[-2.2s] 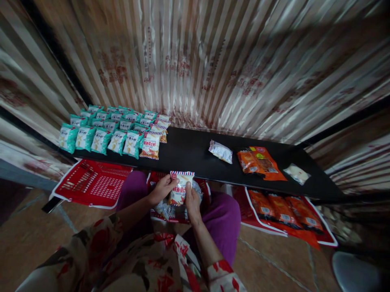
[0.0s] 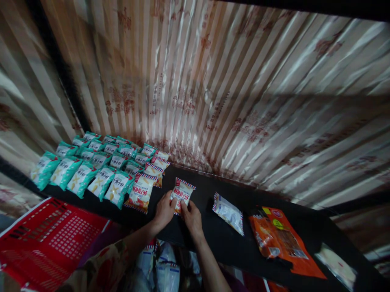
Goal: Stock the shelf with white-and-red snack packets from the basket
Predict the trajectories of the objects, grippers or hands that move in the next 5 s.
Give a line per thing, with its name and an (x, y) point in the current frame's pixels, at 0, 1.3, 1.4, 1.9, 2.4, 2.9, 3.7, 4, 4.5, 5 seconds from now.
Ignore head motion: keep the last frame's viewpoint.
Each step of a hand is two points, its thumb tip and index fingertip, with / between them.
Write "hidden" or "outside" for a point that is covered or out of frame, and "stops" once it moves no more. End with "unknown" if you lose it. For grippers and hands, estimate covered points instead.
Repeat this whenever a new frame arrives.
white-and-red snack packet: (182, 195) (180, 169) (180, 168) (177, 166) (176, 165) (175, 166) (173, 170) stops
left hand: (175, 199)/(174, 192) (174, 186)/(174, 176) (174, 186)/(174, 176) (174, 186)/(174, 176) (172, 186)/(172, 176) (171, 186)/(173, 175) (175, 208)/(182, 200) (172, 228)/(180, 222) (161, 270)/(171, 270) outside/(167, 290)
right hand: (183, 200)/(182, 203) (181, 173)/(181, 175) (181, 172)/(181, 175) (179, 170)/(183, 169) (177, 173)/(182, 168) (177, 176)/(182, 170) (181, 203)/(178, 197) (178, 225)/(174, 215) (168, 274)/(163, 257) (180, 282)/(179, 264)

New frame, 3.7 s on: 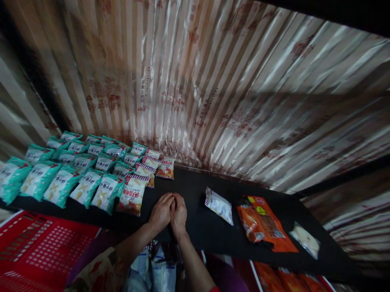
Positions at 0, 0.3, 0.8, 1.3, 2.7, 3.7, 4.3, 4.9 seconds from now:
white-and-red snack packet: hidden hidden hidden (160, 263) (174, 258) (169, 276) (172, 287) outside
left hand: (169, 206)/(175, 198) (167, 228)/(174, 220) (157, 271)/(167, 269) outside/(164, 288) unknown
right hand: (174, 201)/(171, 195) (172, 223)/(168, 214) (164, 274)/(159, 258) (176, 278)/(175, 260) (182, 276)/(178, 268) (181, 273)/(181, 269) (182, 283)/(183, 276) (179, 289)/(179, 280)

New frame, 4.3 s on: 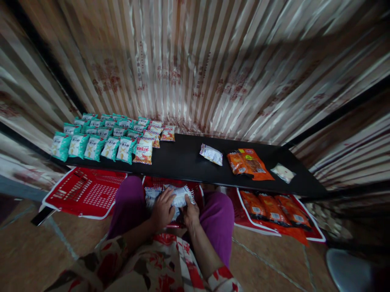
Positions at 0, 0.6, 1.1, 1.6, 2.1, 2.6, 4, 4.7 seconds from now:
white-and-red snack packet: (179, 197) (178, 199) (176, 202) (174, 201) (170, 198) (169, 200) (176, 189) (170, 184)
left hand: (173, 208)/(177, 197) (171, 215)/(178, 200) (167, 212)/(176, 201) (171, 211)/(177, 201) (170, 202)/(173, 194) (172, 199)/(172, 194) (170, 187)/(171, 184) (162, 177)/(165, 180)
right hand: (186, 195)/(187, 195) (182, 195)/(184, 195) (182, 193)/(182, 195) (184, 195)/(184, 190) (174, 200)/(171, 194) (176, 198)/(175, 198) (185, 187)/(177, 191) (170, 186)/(169, 185)

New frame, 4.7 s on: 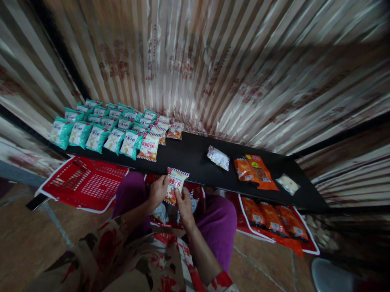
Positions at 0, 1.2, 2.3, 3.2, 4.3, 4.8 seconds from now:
white-and-red snack packet: (175, 185) (181, 162) (181, 144) (181, 137) (179, 135) (179, 135)
left hand: (168, 177)/(169, 180) (173, 161)/(174, 158) (176, 149)/(174, 144) (179, 151)/(176, 143) (178, 149)/(176, 142) (178, 148)/(175, 141)
right hand: (176, 189)/(174, 187) (180, 165)/(179, 164) (180, 148)/(180, 149) (180, 141)/(180, 143) (179, 138)/(182, 136) (178, 138)/(180, 135)

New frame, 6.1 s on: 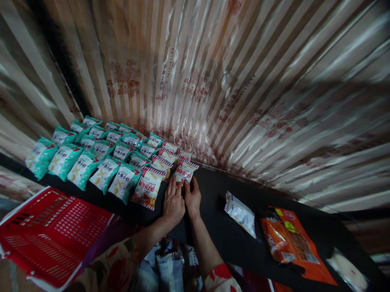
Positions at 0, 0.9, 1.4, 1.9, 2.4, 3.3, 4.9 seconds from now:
white-and-red snack packet: hidden hidden hidden (169, 273) (167, 276) (172, 285) (168, 279)
left hand: (179, 199)/(181, 182) (178, 220)/(185, 209) (172, 269)/(179, 253) outside/(165, 267) outside/(166, 273) (161, 290)/(168, 270) (158, 268)/(160, 265)
right hand: (187, 181)/(192, 176) (186, 210)/(184, 202) (179, 258)/(171, 240) (181, 286)/(179, 264) (174, 283)/(179, 271) outside/(180, 284) unknown

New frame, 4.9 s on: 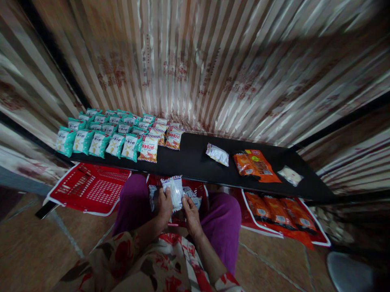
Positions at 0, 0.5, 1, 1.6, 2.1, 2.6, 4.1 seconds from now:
white-and-red snack packet: (174, 193) (173, 193) (174, 191) (173, 192) (171, 193) (170, 193) (168, 202)

